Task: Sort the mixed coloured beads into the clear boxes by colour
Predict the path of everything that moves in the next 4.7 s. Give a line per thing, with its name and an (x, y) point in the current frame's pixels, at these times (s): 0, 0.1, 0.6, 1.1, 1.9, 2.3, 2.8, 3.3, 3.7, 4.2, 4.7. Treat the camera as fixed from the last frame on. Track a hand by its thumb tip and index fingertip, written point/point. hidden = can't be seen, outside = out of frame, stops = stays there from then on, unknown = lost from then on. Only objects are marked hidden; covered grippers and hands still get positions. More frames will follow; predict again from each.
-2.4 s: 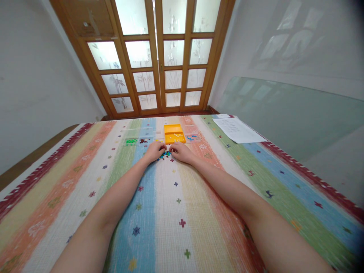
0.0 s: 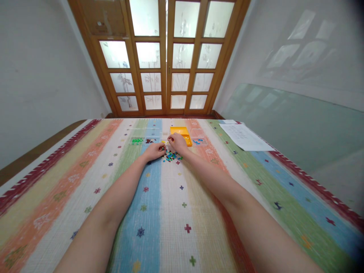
small yellow bead: hidden hidden (169, 153) (168, 148) (165, 141) hidden hidden hidden hidden hidden hidden
small yellow bead: hidden hidden hidden hidden hidden hidden hidden hidden (172, 151) (168, 144) (162, 139)
left hand: (165, 152)/(165, 152) (165, 153)/(166, 153) (166, 156)/(170, 156) (168, 151)/(169, 151) (164, 144)/(166, 141) (173, 151)/(173, 151) (170, 152)/(172, 152) (171, 152)/(172, 152) (171, 153)/(172, 153) (167, 147)/(169, 147) (162, 141)/(162, 138)
right hand: (169, 139)/(169, 141) (171, 140)/(170, 141) (182, 148)/(180, 150) (180, 150)/(178, 150) stops

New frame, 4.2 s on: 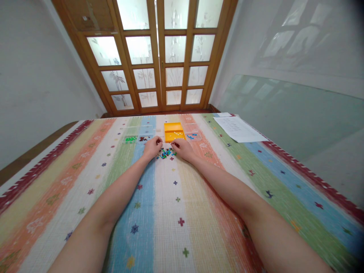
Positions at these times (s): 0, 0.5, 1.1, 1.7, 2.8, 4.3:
small yellow bead: (162, 141) (156, 136) hidden hidden hidden hidden
small dark bead: hidden hidden hidden (170, 148) (157, 134) (151, 136)
left hand: (161, 144)/(162, 143) (155, 138)/(156, 135) (171, 147)/(170, 148) (167, 148)/(168, 148) (156, 138)/(157, 133) (150, 138)/(153, 136)
right hand: (173, 145)/(172, 147) (173, 145)/(172, 147) (175, 142)/(174, 144) (175, 143)/(173, 144) (175, 142)/(173, 144) (179, 139)/(178, 141)

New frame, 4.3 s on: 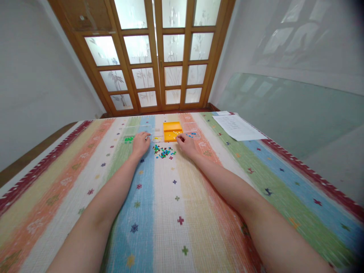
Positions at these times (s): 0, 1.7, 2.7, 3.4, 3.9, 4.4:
left hand: (149, 138)/(152, 136) (148, 137)/(150, 136) (158, 148)/(160, 148) (159, 144)/(159, 144) (160, 139)/(161, 138) (160, 142)/(165, 139)

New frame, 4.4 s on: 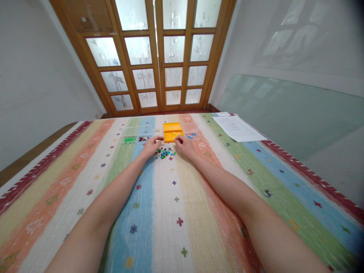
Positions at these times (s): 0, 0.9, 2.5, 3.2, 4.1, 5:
small dark bead: hidden (170, 149) (145, 134) hidden hidden hidden
small dark red bead: hidden hidden hidden hidden (153, 147) (143, 136)
left hand: (160, 142)/(164, 140) (169, 151)/(173, 150) (143, 137)/(146, 133) (148, 138)/(152, 137) (152, 148)/(153, 149) (144, 136)/(143, 135)

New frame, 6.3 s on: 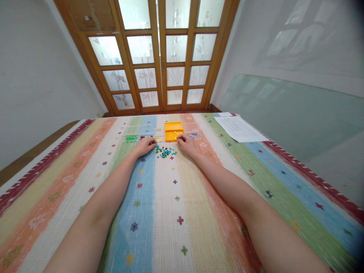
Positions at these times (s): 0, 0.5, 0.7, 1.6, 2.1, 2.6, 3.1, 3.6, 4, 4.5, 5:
small white bead: (156, 144) (167, 135) hidden hidden hidden hidden hidden hidden hidden hidden hidden
small green bead: hidden hidden hidden (154, 143) (151, 142) (130, 134) hidden hidden hidden hidden hidden
small green bead: hidden hidden hidden hidden hidden hidden (156, 146) (156, 145) (144, 137) (129, 134) hidden
left hand: (156, 145)/(157, 146) (167, 136)/(168, 135) (162, 136)/(164, 135) (152, 145)/(155, 144) (150, 143)/(152, 144) (130, 136)/(130, 132) (154, 147)/(157, 146) (155, 147)/(156, 148) (143, 138)/(144, 137) (130, 136)/(129, 132) (153, 146)/(155, 145)

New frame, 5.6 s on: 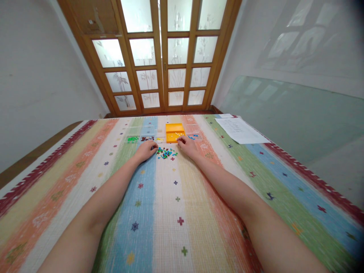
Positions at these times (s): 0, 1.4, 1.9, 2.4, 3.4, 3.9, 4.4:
small dark red bead: hidden (164, 149) (165, 149) (147, 137) hidden hidden hidden
left hand: (157, 149)/(158, 150) (163, 149)/(165, 149) (165, 150)/(167, 150) (143, 140)/(149, 136) (157, 153)/(161, 152) (158, 155)/(161, 154) (161, 153)/(162, 153)
right hand: (181, 143)/(177, 141) (183, 137)/(182, 137) (186, 136)/(185, 137) (178, 141)/(178, 143) (177, 143)/(176, 146) stops

